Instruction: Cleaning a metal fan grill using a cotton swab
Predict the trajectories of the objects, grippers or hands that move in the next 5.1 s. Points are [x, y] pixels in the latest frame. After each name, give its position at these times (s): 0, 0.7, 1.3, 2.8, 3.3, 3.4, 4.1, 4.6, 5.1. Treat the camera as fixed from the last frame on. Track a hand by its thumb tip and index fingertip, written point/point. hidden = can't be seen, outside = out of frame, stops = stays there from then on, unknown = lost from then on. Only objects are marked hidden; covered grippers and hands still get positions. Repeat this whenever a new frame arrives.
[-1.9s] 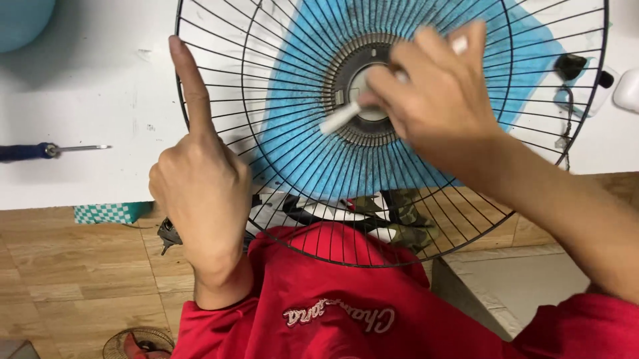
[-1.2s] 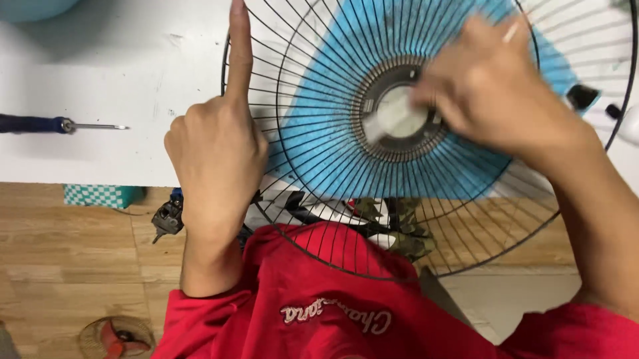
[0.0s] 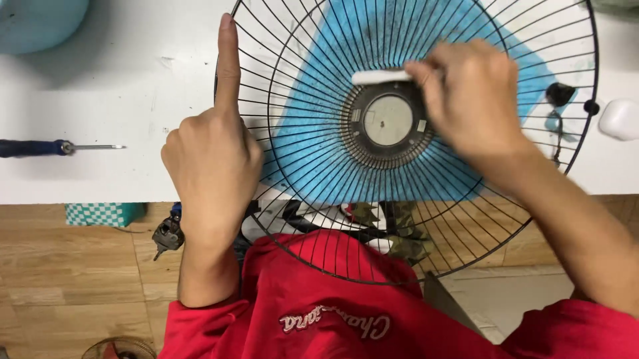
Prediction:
black wire fan grill: [393, 116] [387, 121] [386, 122] [420, 108] [424, 107] [425, 107] [430, 105] stops
white toothbrush: [401, 76] [370, 96] [323, 68] hidden hidden hidden [517, 205] [504, 180] [436, 195]
left hand: [225, 136]/[222, 29] [229, 136]/[223, 35] [227, 135]/[232, 37] [177, 78]/[184, 85] unknown
right hand: [410, 71]/[423, 93] [372, 83]/[396, 108] [322, 70]/[332, 75] [621, 130]/outside unknown

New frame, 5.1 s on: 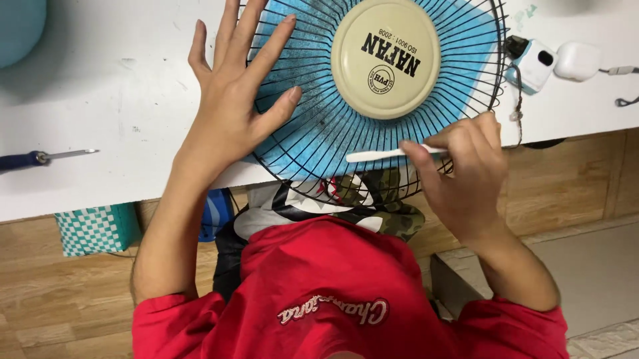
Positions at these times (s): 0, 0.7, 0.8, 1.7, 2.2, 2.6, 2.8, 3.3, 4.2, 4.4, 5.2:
black wire fan grill: [379, 64] [380, 73] [384, 63] [381, 59] [380, 61] [378, 62] [376, 64] [373, 60] [372, 58] [379, 57] [383, 51]
white toothbrush: [401, 153] [482, 128] [438, 136] [450, 118] [421, 111] [393, 116] [392, 128] [378, 31] outside outside [420, 43]
left hand: [300, 86]/[291, 20] [299, 87]/[291, 22] [301, 85]/[293, 18] [299, 85]/[293, 15] [301, 88]/[293, 18] [299, 89]/[290, 20] [298, 88]/[291, 21] [299, 89]/[253, 1] [316, 128]/outside [313, 126]/outside [309, 125]/outside
right hand: [403, 143]/[435, 151] [480, 115]/[500, 141] [462, 122]/[469, 140] [455, 110]/[474, 129] [426, 101]/[461, 116] [393, 105]/[440, 134] [406, 149]/[409, 128] [397, 45]/[391, 23] outside outside [430, 58]/[432, 43]

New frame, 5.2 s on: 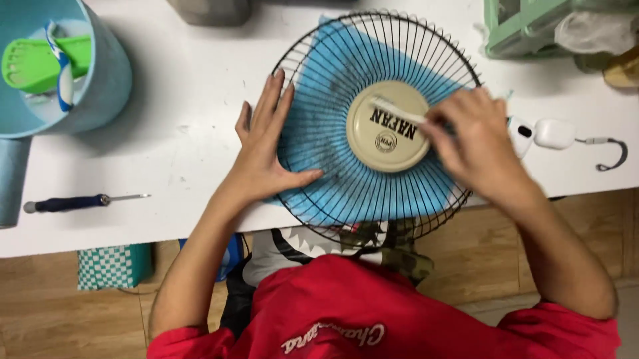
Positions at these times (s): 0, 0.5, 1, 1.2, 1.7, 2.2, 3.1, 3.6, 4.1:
black wire fan grill: [385, 126] [381, 127] [378, 116] [378, 110] [382, 109] [391, 121] [414, 106] [408, 86] [403, 67]
white toothbrush: [415, 119] [348, 85] [351, 87] [425, 52] [476, 93] [510, 183] [505, 210] [503, 204] [565, 231]
left hand: [325, 179]/[290, 86] [326, 174]/[292, 84] [324, 171]/[291, 84] [325, 172]/[292, 83] [324, 171]/[290, 81] [322, 176]/[300, 107] [357, 206]/[410, 211] unknown
right hand: [423, 130]/[425, 119] [344, 79]/[360, 77] [351, 82]/[380, 78] [418, 45]/[449, 51] [492, 71]/[513, 92] [521, 176]/[524, 197] [485, 216]/[478, 220] [486, 204]/[484, 205] [577, 241]/[544, 229]

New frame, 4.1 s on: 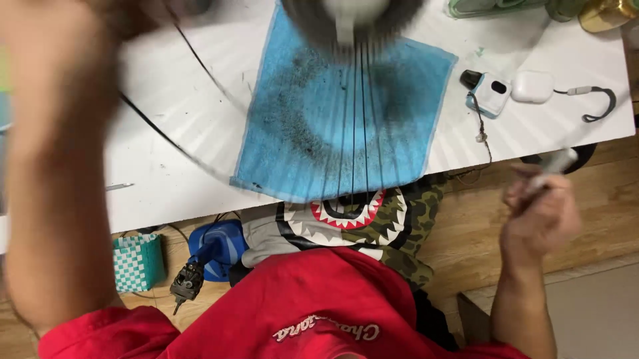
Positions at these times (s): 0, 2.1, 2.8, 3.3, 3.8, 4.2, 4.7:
black wire fan grill: [347, 25] hidden hidden [333, 97] stops
white toothbrush: [541, 179] [305, 154] [301, 123] [303, 156] [364, 42] [355, 81] [366, 69]
right hand: [552, 186]/[522, 181] [306, 148]/[321, 138] [296, 126]/[320, 125] [310, 133]/[323, 126] [373, 62]/[374, 75] [356, 84]/[369, 92] [352, 94]/[378, 96]

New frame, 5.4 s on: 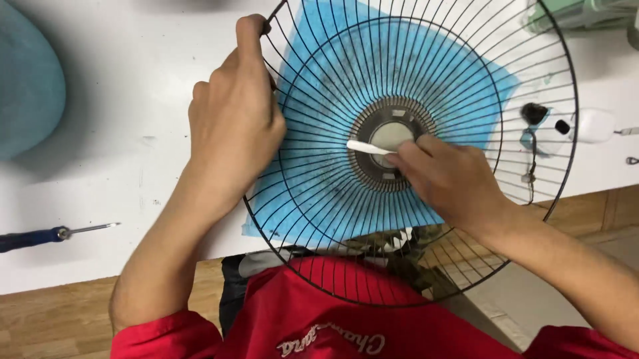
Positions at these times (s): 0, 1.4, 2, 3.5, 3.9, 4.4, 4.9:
white toothbrush: [385, 152] [422, 91] [418, 115] [429, 93] [423, 111] [418, 103] [428, 105]
left hand: [249, 102]/[264, 32] [256, 77]/[284, 6] [256, 79]/[285, 2] [257, 74]/[286, 8] [256, 74]/[284, 9] [258, 72]/[285, 1] [256, 71]/[282, 13]
right hand: [411, 143]/[418, 157] [429, 91]/[441, 105] [424, 114]/[444, 125] [437, 93]/[449, 107] [431, 111]/[446, 132] [426, 100]/[445, 127] [435, 103]/[457, 118]

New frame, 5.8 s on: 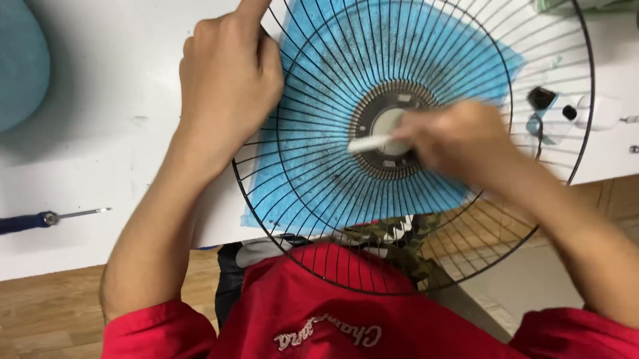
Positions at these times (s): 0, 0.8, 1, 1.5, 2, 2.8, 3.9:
black wire fan grill: [399, 128] [398, 127] [397, 127] [402, 124] [399, 131] [401, 126] [412, 114]
white toothbrush: [387, 140] [391, 123] [387, 165] [410, 148] [384, 117] [395, 136] [425, 99]
left hand: [252, 46]/[271, 13] [254, 44]/[266, 28] [253, 45]/[269, 19] [256, 34]/[256, 30] [247, 40]/[250, 38] [247, 42]/[266, 29] [317, 82]/[353, 63]
right hand: [402, 125]/[408, 137] [402, 117]/[416, 135] [402, 155]/[401, 160] [419, 142]/[440, 149] [397, 117]/[410, 113] [415, 118]/[418, 131] [431, 105]/[450, 124]

